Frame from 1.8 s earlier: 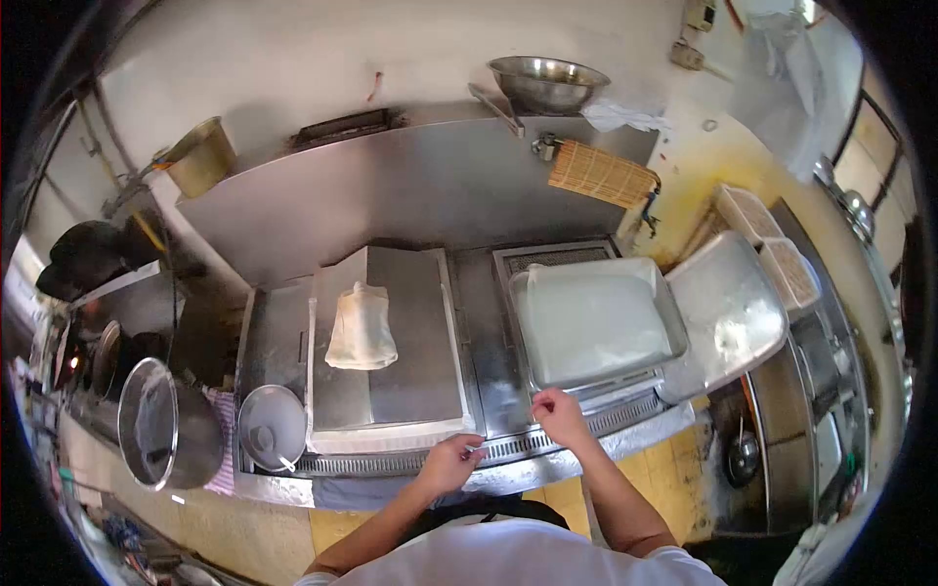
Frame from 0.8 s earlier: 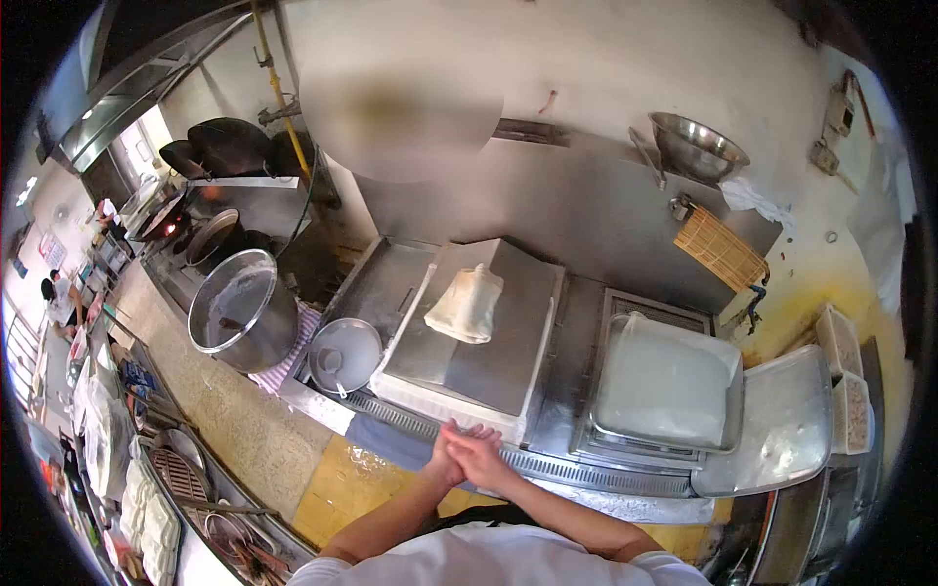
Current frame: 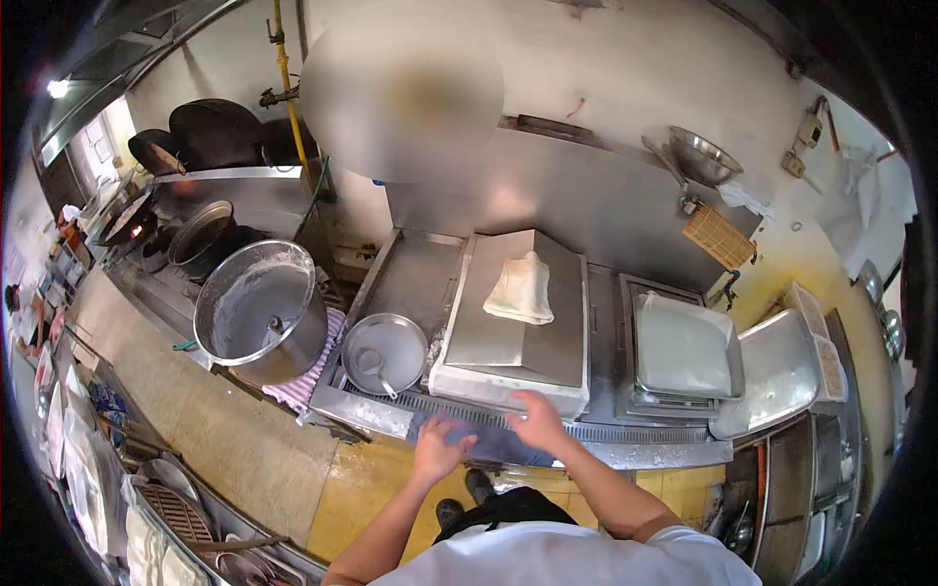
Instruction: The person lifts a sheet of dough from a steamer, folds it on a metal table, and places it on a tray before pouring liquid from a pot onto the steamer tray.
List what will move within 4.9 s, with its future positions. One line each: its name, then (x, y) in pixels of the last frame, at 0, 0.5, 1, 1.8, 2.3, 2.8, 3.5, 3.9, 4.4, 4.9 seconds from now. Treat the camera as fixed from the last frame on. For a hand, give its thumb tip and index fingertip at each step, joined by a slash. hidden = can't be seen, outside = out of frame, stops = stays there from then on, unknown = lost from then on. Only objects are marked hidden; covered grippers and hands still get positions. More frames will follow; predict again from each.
peaked steel steamer lid: (517, 309) (517, 309) (513, 308) (515, 279) (340, 334) (189, 524) outside outside outside outside
folded cream towel: (520, 290) (520, 290) (512, 292) (510, 275) (342, 379) (205, 565) outside outside outside outside
left hand: (470, 438)/(454, 423) (504, 375)/(493, 359) (470, 391)/(461, 381) (434, 401)/(427, 388) (300, 494)/(284, 476) outside unknown
right hand: (509, 416)/(513, 396) (534, 291)/(550, 276) (526, 271)/(538, 264) (524, 254)/(538, 237) (349, 371)/(348, 332) (196, 570)/(168, 557) unknown

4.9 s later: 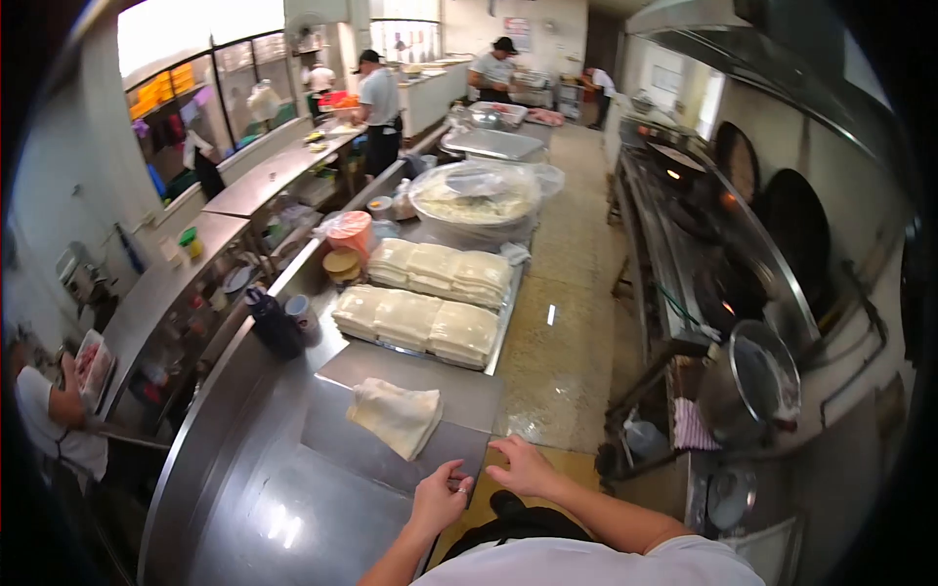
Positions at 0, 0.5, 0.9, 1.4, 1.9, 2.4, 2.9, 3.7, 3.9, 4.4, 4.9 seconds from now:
left hand: (470, 480)/(460, 462) (544, 539)/(544, 520) outside outside outside outside stops
right hand: (489, 469)/(491, 444) (556, 538)/(568, 518) outside outside unknown

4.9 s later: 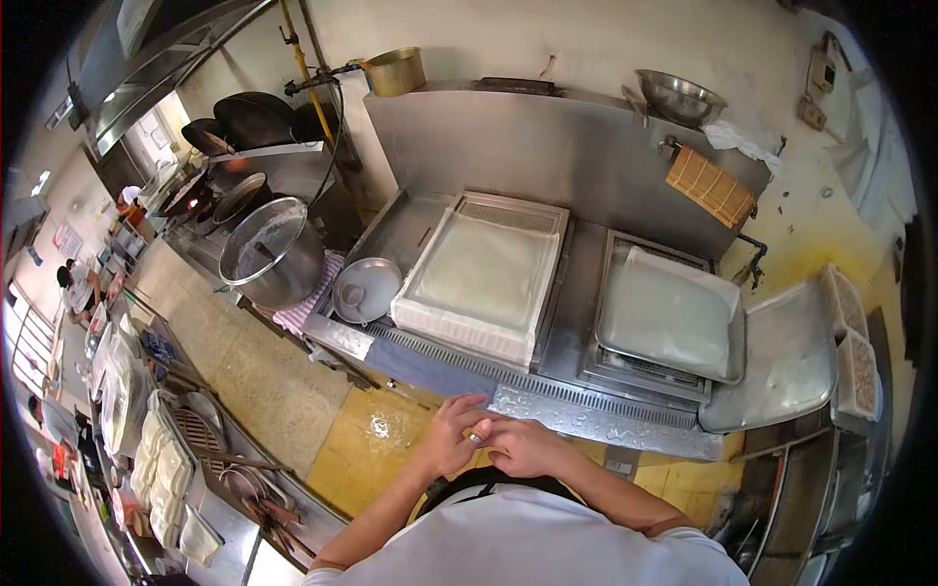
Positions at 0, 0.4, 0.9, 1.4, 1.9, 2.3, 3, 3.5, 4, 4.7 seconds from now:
white steaming cloth: (481, 281) (481, 281) (481, 281) (481, 281) (488, 293) (490, 298) (468, 272) (392, 339) (232, 524) outside
thin steamed dough sheet: (482, 271) (482, 271) (482, 271) (482, 271) (482, 271) (485, 278) (456, 249) (366, 332) (198, 551) hidden
left hand: (492, 427)/(496, 415) (499, 420)/(503, 407) (496, 400)/(494, 386) (477, 296)/(477, 286) (426, 209)/(424, 208) (447, 208)/(445, 207) (380, 206)/(376, 205) (232, 365)/(229, 368) unknown
right hand: (494, 458)/(485, 446) (506, 448)/(495, 435) (520, 412)/(511, 399) (517, 300)/(516, 295) (558, 231)/(563, 231) (557, 233)/(559, 236) (549, 207)/(552, 205) (435, 236)/(433, 229) (112, 431)/(104, 430) unknown

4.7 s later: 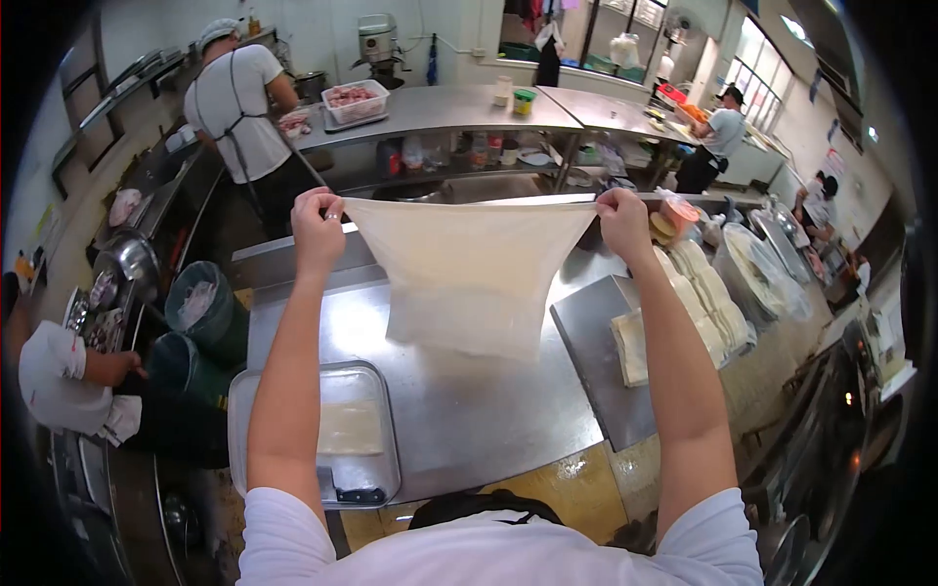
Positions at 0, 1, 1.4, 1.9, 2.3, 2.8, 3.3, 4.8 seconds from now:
white steaming cloth: (469, 274) (474, 387) (473, 392) (473, 390) (474, 389) (475, 402) stops
thin steamed dough sheet: (469, 278) (483, 387) stops
left hand: (337, 202)/(335, 205) (446, 397)/(439, 386) (455, 337)/(440, 318) (398, 339)/(385, 319) (382, 311)/(382, 307) (397, 396)/(399, 378) (422, 397)/(423, 377) (403, 344)/(382, 327)
right hand: (601, 203)/(601, 203) (556, 366)/(554, 361) (489, 314)/(500, 306) (527, 314)/(532, 296) (528, 293)/(527, 291) (532, 352)/(527, 339) (493, 320)/(504, 288) (431, 315)/(439, 291)

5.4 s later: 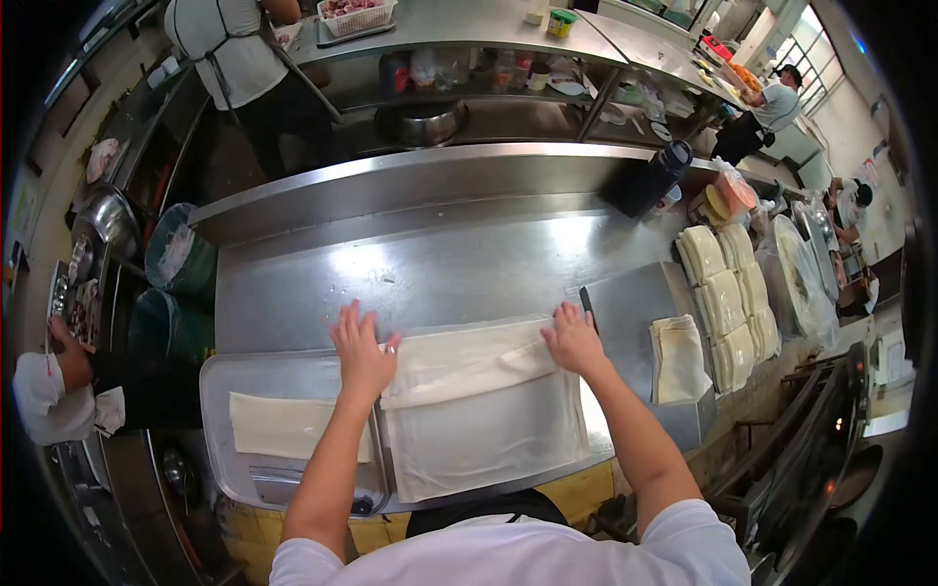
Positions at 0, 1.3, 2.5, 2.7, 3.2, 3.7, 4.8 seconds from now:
white steaming cloth: (481, 400) (482, 386) (503, 449) (512, 453) (512, 453) (512, 453) hidden
left hand: (397, 341)/(373, 316) (398, 427)/(400, 423) (505, 518)/(504, 501) (545, 531)/(551, 516) outside outside outside
right hand: (543, 331)/(558, 308) (546, 343)/(565, 309) (575, 516)/(583, 494) (567, 538)/(580, 517) outside outside outside

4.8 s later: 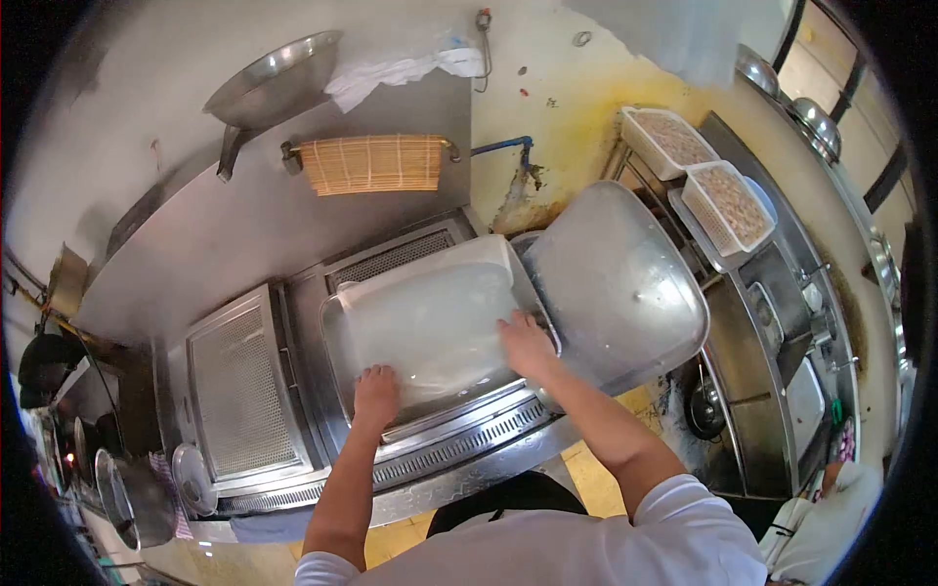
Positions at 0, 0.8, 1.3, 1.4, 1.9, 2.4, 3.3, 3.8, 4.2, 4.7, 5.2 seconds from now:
wet white steaming cloth: (432, 325) (422, 332) (431, 340) (434, 341) (425, 358) (273, 434) (115, 523) (138, 528) (217, 486) (201, 432) (204, 413)
left hand: (392, 390)/(390, 374) (383, 340)/(382, 340) (371, 317)/(371, 316) (364, 322)/(361, 322) (282, 341)/(285, 344) (80, 410)/(93, 400) unknown
right hand: (509, 340)/(507, 330) (493, 301)/(495, 296) (488, 280)/(489, 279) (499, 276)/(499, 274) (565, 232)/(553, 222) (582, 107)/(539, 71) (83, 504)/(85, 491) (176, 492)/(179, 491) (282, 423)/(285, 422) (276, 349)/(279, 348) (276, 319)/(283, 315)

